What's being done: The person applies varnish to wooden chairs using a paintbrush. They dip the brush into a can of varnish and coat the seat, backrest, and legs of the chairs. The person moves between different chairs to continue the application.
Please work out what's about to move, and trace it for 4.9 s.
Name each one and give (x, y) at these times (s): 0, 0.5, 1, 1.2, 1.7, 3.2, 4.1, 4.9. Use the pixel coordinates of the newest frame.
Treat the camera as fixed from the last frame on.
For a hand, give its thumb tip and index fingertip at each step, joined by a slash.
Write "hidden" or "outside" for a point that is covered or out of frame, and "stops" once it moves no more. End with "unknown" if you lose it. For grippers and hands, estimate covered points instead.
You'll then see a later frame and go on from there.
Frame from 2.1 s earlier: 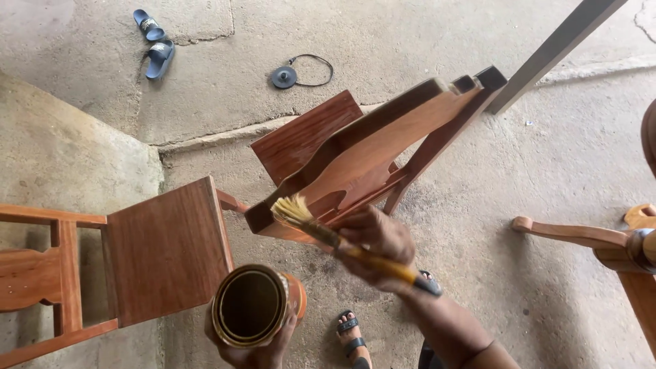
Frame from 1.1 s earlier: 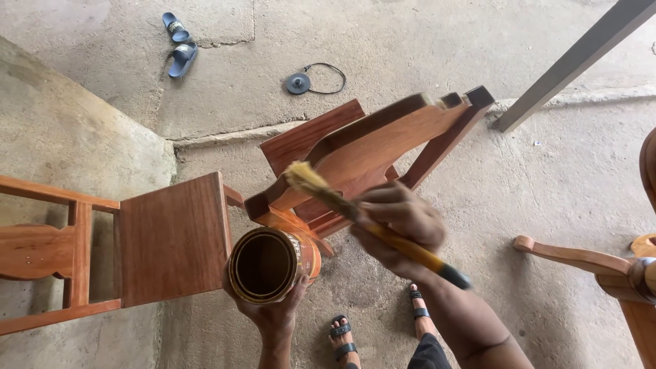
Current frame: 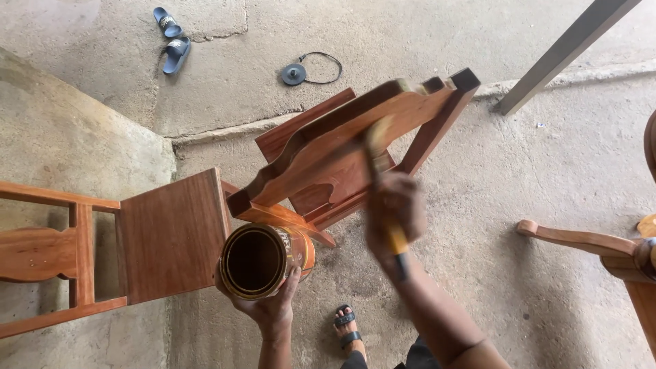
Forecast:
paintbrush with yellow and black handle: (387, 200) (391, 186) (460, 159) (467, 169) (318, 230) (274, 160) (310, 201) (326, 212)
left hand: (297, 270)/(224, 258) (295, 273)/(224, 260) (295, 272)/(224, 258) (297, 270)/(226, 257) (302, 264)/(231, 255) (306, 263)/(235, 253) (300, 272)/(244, 247) (306, 261)/(236, 255)
right hand: (373, 186)/(381, 194) (373, 183)/(378, 176) (446, 147)/(455, 150) (444, 161)/(450, 167) (306, 218)/(312, 221) (247, 169)/(254, 165) (275, 194)/(267, 182) (304, 212)/(304, 193)

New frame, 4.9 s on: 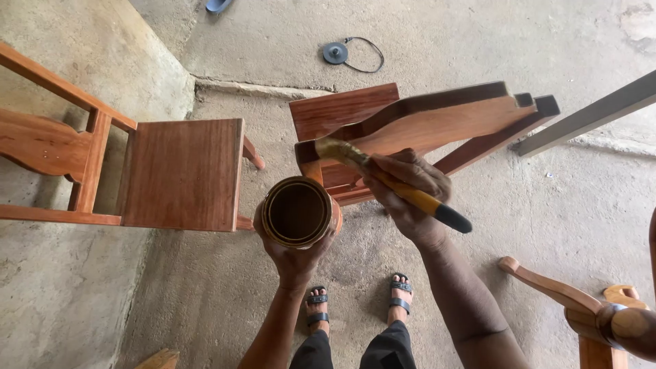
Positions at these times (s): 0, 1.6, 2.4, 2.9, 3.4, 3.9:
paintbrush with yellow and black handle: (390, 183) (608, 127) hidden hidden (537, 184) outside
open orange-brown varnish can: (300, 212) (304, 221) (293, 285) (314, 341) outside outside
left hand: (334, 227)/(271, 201) (334, 238)/(269, 206) (327, 298)/(282, 299) (354, 353)/(299, 354) outside outside
right hand: (366, 178)/(374, 160) (579, 118)/(586, 104) unknown

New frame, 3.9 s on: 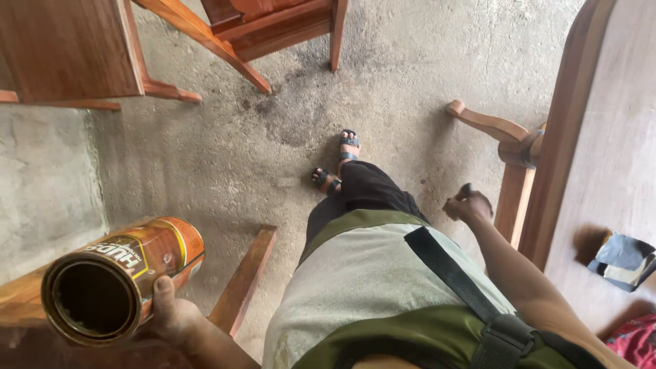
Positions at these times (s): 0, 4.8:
paintbrush with yellow and black handle: (463, 194) outside
right hand: (448, 201)/(454, 201) outside

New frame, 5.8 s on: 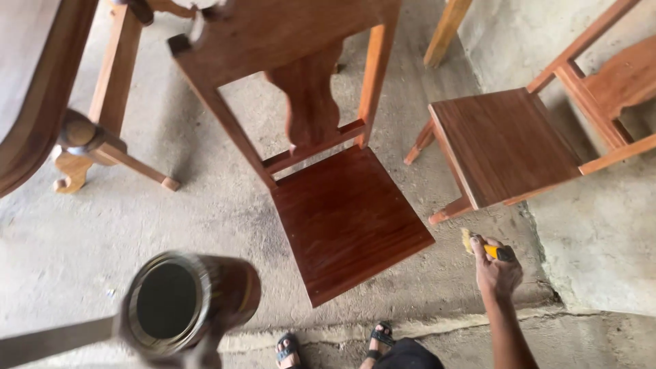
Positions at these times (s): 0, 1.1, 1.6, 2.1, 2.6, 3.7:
paintbrush with yellow and black handle: (488, 249) (60, 317) outside hidden hidden (138, 287)
open orange-brown varnish can: (190, 300) (30, 310) outside outside outside (163, 263)
left hand: (224, 307)/(132, 292) (79, 359)/outside (51, 358)/outside outside outside (182, 312)/(151, 219)
right hand: (476, 243)/(482, 244) (60, 326)/(37, 296) outside unknown

